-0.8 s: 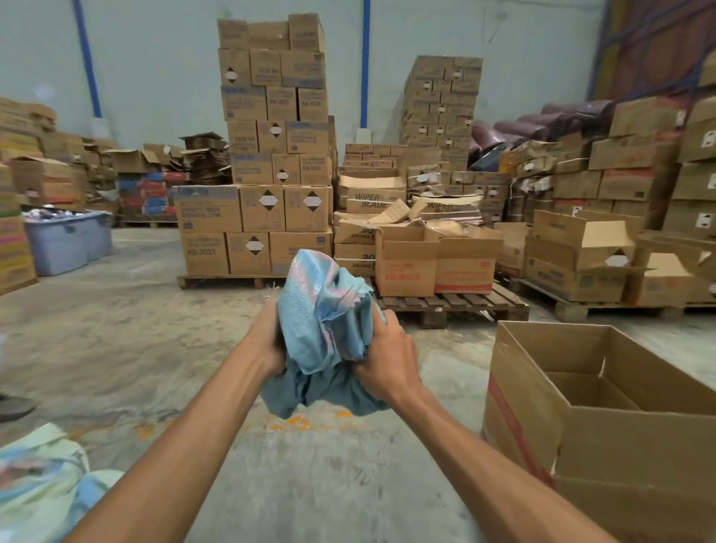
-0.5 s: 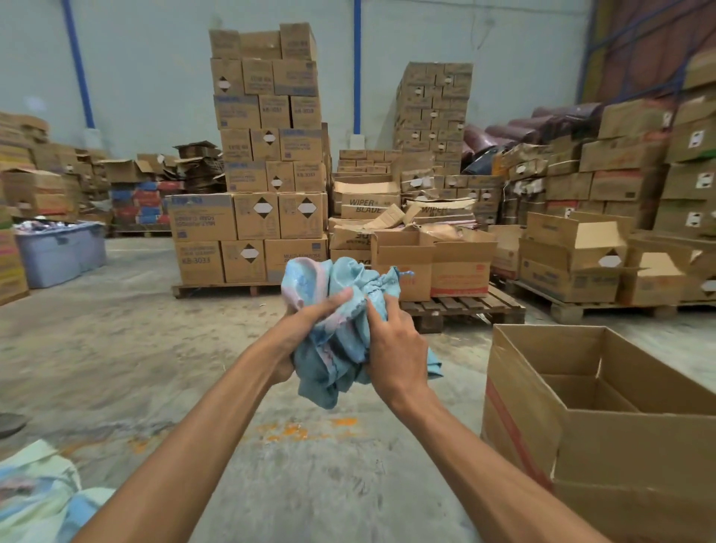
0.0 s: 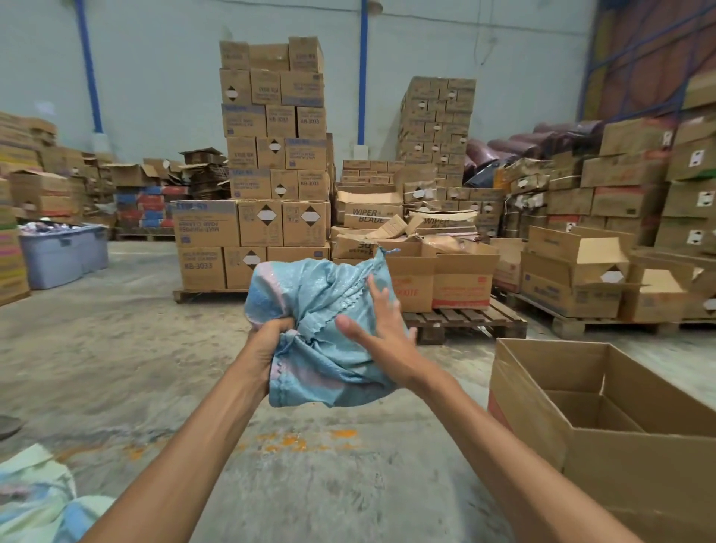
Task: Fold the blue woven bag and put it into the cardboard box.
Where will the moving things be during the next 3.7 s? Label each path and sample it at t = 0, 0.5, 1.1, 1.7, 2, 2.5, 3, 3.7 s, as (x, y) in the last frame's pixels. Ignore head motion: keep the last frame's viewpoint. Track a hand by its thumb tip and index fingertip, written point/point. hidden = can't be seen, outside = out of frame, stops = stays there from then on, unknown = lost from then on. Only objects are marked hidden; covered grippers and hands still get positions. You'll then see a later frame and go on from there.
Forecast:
blue woven bag: (324, 334) (349, 332) (387, 325) (393, 332) (403, 303) (482, 305) (592, 316) (580, 464)
left hand: (306, 323)/(307, 315) (335, 320)/(346, 309) (305, 270)/(276, 268) (399, 276)/(390, 296) (370, 259)/(401, 274) (431, 263)/(431, 299) (521, 334)/(511, 348) (527, 389)/(520, 397)
right hand: (335, 324)/(370, 272) (366, 324)/(348, 338) (392, 313)/(436, 298) (403, 291)/(399, 302) (433, 259)/(388, 274) (500, 272)/(471, 281) (588, 293)/(589, 294) (548, 470)/(553, 440)

